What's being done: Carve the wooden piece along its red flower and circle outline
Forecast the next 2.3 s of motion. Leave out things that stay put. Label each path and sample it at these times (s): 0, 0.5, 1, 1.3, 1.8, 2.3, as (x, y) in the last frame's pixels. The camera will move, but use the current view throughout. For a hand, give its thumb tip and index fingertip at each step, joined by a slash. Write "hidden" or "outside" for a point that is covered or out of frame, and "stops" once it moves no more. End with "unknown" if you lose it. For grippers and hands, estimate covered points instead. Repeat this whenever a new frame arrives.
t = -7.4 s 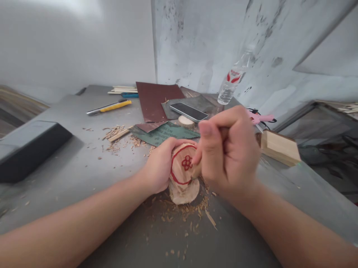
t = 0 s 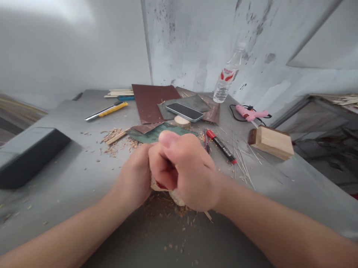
round wooden piece with red flower and circle outline: hidden (159, 170) (157, 173) (160, 169) (162, 172) (165, 174)
right hand: (147, 137)/(175, 186) (173, 131)/(196, 183) (162, 132)/(173, 182) (173, 123)/(191, 176) (155, 139)/(182, 201) (173, 123)/(190, 173)

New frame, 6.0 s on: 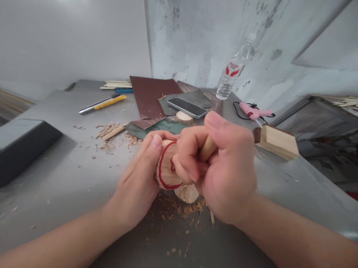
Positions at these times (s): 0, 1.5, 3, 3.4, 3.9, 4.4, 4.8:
round wooden piece with red flower and circle outline: (169, 166) (168, 163) (172, 162) (174, 162) (181, 166) (176, 160) (174, 158)
wood-handled carving chisel: (208, 149) (202, 152) (210, 141) (224, 141) (220, 121) (213, 129) (229, 158)
left hand: (161, 135)/(179, 142) (164, 134)/(174, 143) (181, 147)/(176, 139) (178, 142)/(175, 134) (194, 165)/(187, 141) (186, 152)/(177, 138) (182, 147)/(174, 137)
right hand: (193, 114)/(207, 179) (194, 108)/(198, 180) (192, 144)/(207, 162) (209, 152)/(217, 158) (214, 105)/(197, 125) (207, 109)/(187, 143) (225, 106)/(204, 144)

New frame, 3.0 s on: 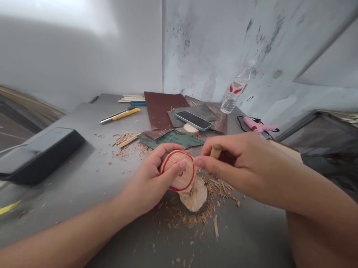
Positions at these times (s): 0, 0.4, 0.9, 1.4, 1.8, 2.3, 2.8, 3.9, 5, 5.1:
round wooden piece with red flower and circle outline: (179, 171) (181, 172) (188, 176) (183, 170) (181, 168) (180, 167) (179, 167) (182, 179) (185, 176) (185, 176)
wood-handled carving chisel: (214, 155) (226, 155) (222, 139) (216, 145) (229, 170) hidden hidden (203, 153) (184, 180) (185, 179)
left hand: (188, 159)/(183, 150) (185, 154)/(182, 145) (200, 175)/(193, 153) (192, 163)/(184, 149) (189, 159)/(182, 149) (188, 157)/(188, 145) (189, 157)/(190, 145) (186, 148)/(200, 156) unknown
right hand: (198, 157)/(212, 173) (213, 164)/(221, 170) (218, 126)/(203, 140) (212, 129)/(194, 155) (226, 129)/(209, 158) (216, 130)/(218, 172) (221, 113)/(215, 176) (211, 116)/(208, 173) (201, 106)/(195, 153) (207, 104)/(198, 154)

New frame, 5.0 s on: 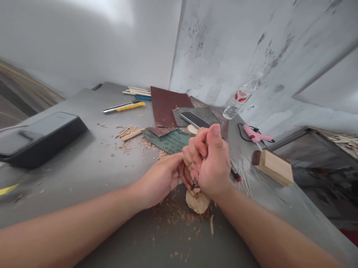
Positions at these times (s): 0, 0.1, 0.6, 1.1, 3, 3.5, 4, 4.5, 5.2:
round wooden piece with red flower and circle outline: (190, 176) (190, 176) (188, 179) (186, 179) (189, 180) (193, 179) (196, 178) stops
wood-handled carving chisel: (195, 181) (197, 181) hidden hidden (207, 148) (211, 149) (206, 175) (208, 180) (210, 188)
right hand: (219, 116)/(204, 156) (226, 115)/(208, 158) (216, 125)/(201, 163) (207, 138)/(195, 164) (227, 121)/(205, 158) (238, 119)/(210, 157) (215, 131)/(205, 167) (200, 129)/(197, 160) (197, 131)/(202, 159)

